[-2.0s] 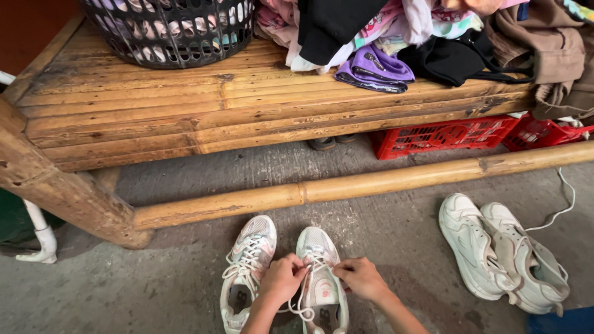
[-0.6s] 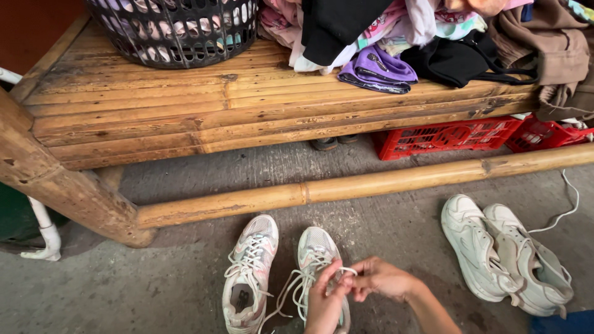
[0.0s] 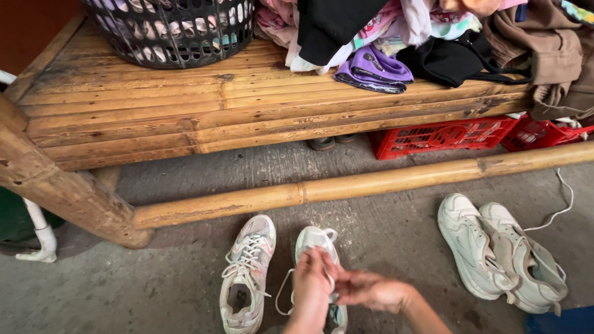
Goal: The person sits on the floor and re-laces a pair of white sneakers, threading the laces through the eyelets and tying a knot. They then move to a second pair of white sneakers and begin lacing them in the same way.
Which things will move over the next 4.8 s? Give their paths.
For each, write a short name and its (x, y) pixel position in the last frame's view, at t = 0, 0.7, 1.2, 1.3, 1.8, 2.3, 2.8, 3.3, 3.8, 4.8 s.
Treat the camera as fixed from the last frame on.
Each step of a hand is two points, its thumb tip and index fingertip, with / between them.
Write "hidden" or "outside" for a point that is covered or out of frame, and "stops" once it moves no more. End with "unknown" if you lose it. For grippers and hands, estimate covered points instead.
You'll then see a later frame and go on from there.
white and pink sneaker: (318, 243) (318, 243) (318, 243) (318, 243) (325, 279) (324, 281) (327, 279) (325, 274) (320, 277) (319, 278)
white shoelace: (325, 269) (312, 272) (305, 261) (305, 262) (308, 261) (309, 257) (310, 257) (313, 258) (317, 268) (316, 265)
left hand: (314, 249)/(325, 253) (279, 245)/(264, 239) (335, 290)/(336, 283) (334, 297)/(335, 291) (317, 291)/(317, 287) (314, 269)/(319, 263) (329, 274)/(326, 273) (328, 279)/(328, 272) (313, 281)/(288, 253) (308, 277)/(295, 276)
right hand: (343, 297)/(326, 270) (343, 278)/(336, 293) (335, 296)/(335, 303) (333, 295)/(337, 302) (325, 287)/(342, 287) (339, 276)/(336, 273) (339, 276)/(332, 272) (337, 270)/(332, 272) (363, 259)/(355, 257) (348, 276)/(344, 276)

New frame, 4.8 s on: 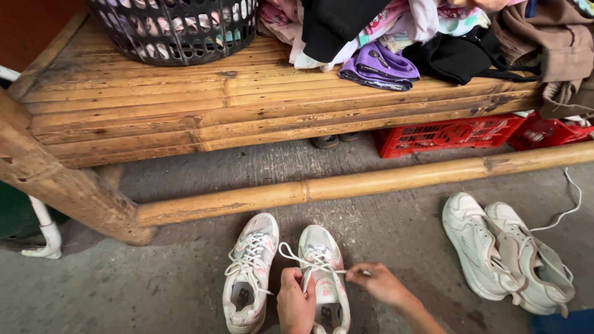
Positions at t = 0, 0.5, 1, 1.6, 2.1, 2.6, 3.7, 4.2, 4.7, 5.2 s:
left hand: (311, 277)/(298, 276) (309, 276)/(298, 273) (310, 276)/(300, 272) (312, 276)/(303, 274) (312, 275)/(304, 276) (296, 271)/(292, 275) (331, 289)/(322, 279) (325, 266)/(335, 284) (305, 251)/(308, 256) (311, 283)/(307, 276)
right hand: (352, 277)/(348, 276) (353, 265)/(360, 256) (370, 260)/(354, 263) (341, 278)/(339, 268) (349, 278)/(348, 273) (363, 265)/(357, 263) (356, 237)/(353, 244) (333, 255)/(322, 243) (336, 282)/(329, 287) (331, 273)/(334, 270)

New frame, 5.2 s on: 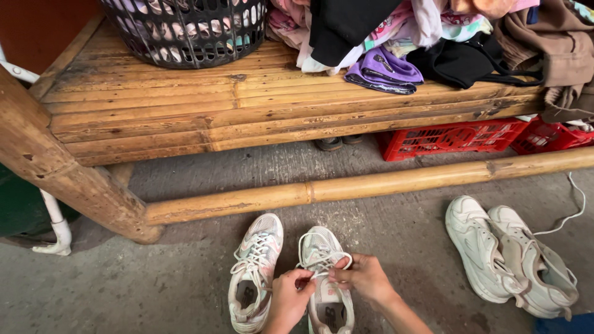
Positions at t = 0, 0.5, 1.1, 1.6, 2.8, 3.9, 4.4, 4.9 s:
white shoelace: (322, 262) (321, 261) (318, 262) (316, 263) (317, 262) (315, 266) (318, 265) (311, 267)
left hand: (314, 281)/(311, 275) (308, 279)/(309, 275) (308, 278)/(310, 276) (303, 271)/(310, 277) (306, 276)/(303, 275) (280, 267)/(291, 272) (304, 278)/(303, 274) (288, 261)/(288, 258)
right hand: (334, 271)/(337, 269) (332, 271)/(334, 268) (327, 278)/(326, 273) (319, 279)/(320, 275) (332, 285)/(335, 264) (340, 279)/(341, 268) stops

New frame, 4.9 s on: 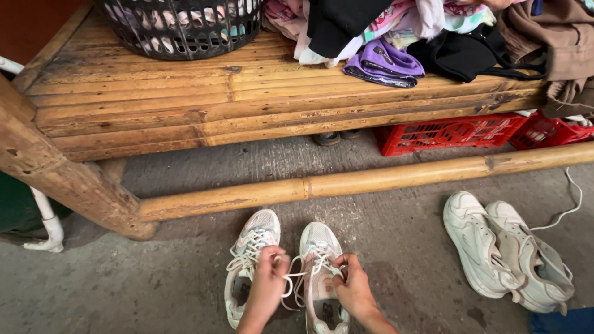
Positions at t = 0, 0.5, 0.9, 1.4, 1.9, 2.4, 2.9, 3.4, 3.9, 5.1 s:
white and pink sneaker: (322, 278) (323, 275) (322, 273) (320, 273) (321, 274) (323, 273) (323, 273) (323, 273) (324, 274) (326, 266)
white shoelace: (308, 264) (318, 261) (320, 261) (318, 263) (318, 264) (318, 259) (323, 265) (324, 258) (317, 255) (321, 257)
left hand: (285, 258)/(285, 255) (299, 270)/(297, 267) (300, 271)/(297, 257) (301, 280)/(299, 280) (302, 279)/(299, 262) (312, 256)/(307, 257) (320, 238)/(324, 249) (294, 236)/(301, 237) (288, 229)/(281, 201) (333, 281)/(329, 280)
right hand: (336, 277)/(337, 266) (338, 278)/(341, 263) (336, 280)/(345, 268) (340, 286)/(345, 282) (335, 294)/(336, 272) (357, 270)/(350, 269) (337, 242)/(317, 247) (358, 239)/(351, 239) (333, 288)/(344, 274) (347, 275)/(341, 276)

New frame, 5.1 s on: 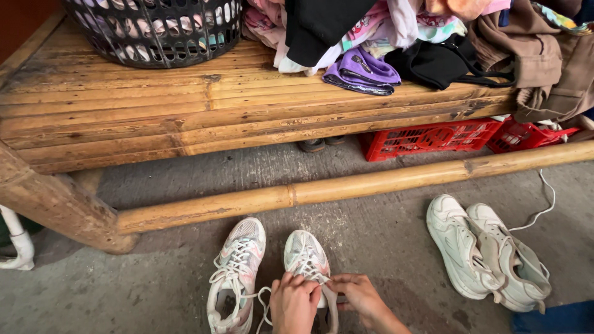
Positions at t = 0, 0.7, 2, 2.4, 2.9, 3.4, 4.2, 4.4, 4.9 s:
white shoelace: (306, 265) (305, 265) (309, 275) (309, 275) (310, 276) (311, 278) (309, 280) (309, 280) (316, 282)
left hand: (318, 289)/(314, 288) (320, 288)/(318, 285) (298, 292)/(283, 280) (299, 292)/(286, 281) (298, 292)/(286, 282) (299, 294)/(287, 282) (277, 281)/(269, 288) (282, 281)/(274, 289) (303, 303)/(294, 293)
right hand: (332, 282)/(326, 283) (332, 280)/(327, 283) (350, 262)/(347, 256) (341, 286)/(347, 291) (339, 278)/(344, 264) (355, 284)/(358, 282) (367, 282)/(369, 284) (368, 284)/(366, 291) (372, 246)/(363, 252)

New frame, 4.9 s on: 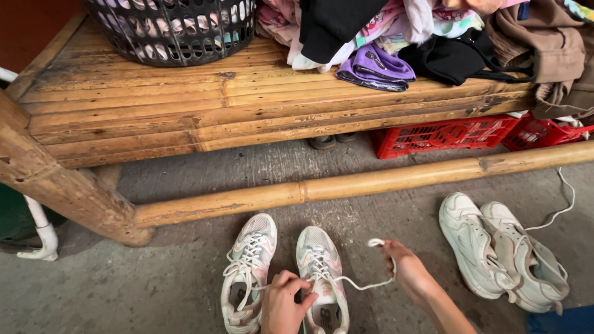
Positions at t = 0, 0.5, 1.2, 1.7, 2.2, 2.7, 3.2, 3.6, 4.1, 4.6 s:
white shoelace: (329, 276) (325, 274) (319, 273) (318, 272) (318, 268) (317, 270) (315, 273) (307, 277) (304, 274) (318, 273)
left hand: (316, 297)/(307, 287) (345, 301)/(327, 272) (339, 316)/(333, 311) (350, 326)/(343, 315) (314, 291)/(309, 281) (310, 290)/(307, 282) (294, 268)/(295, 271) (262, 251)/(262, 251) (269, 256)/(279, 258) (305, 287)/(303, 284)
right hand: (385, 242)/(376, 248) (356, 270)/(347, 266) (335, 282)/(328, 279) (328, 323)/(322, 319) (322, 289)/(322, 280) (320, 292)/(320, 285) (337, 305)/(342, 260) (340, 309)/(356, 290) (339, 307)/(345, 287) (340, 307)/(346, 288)

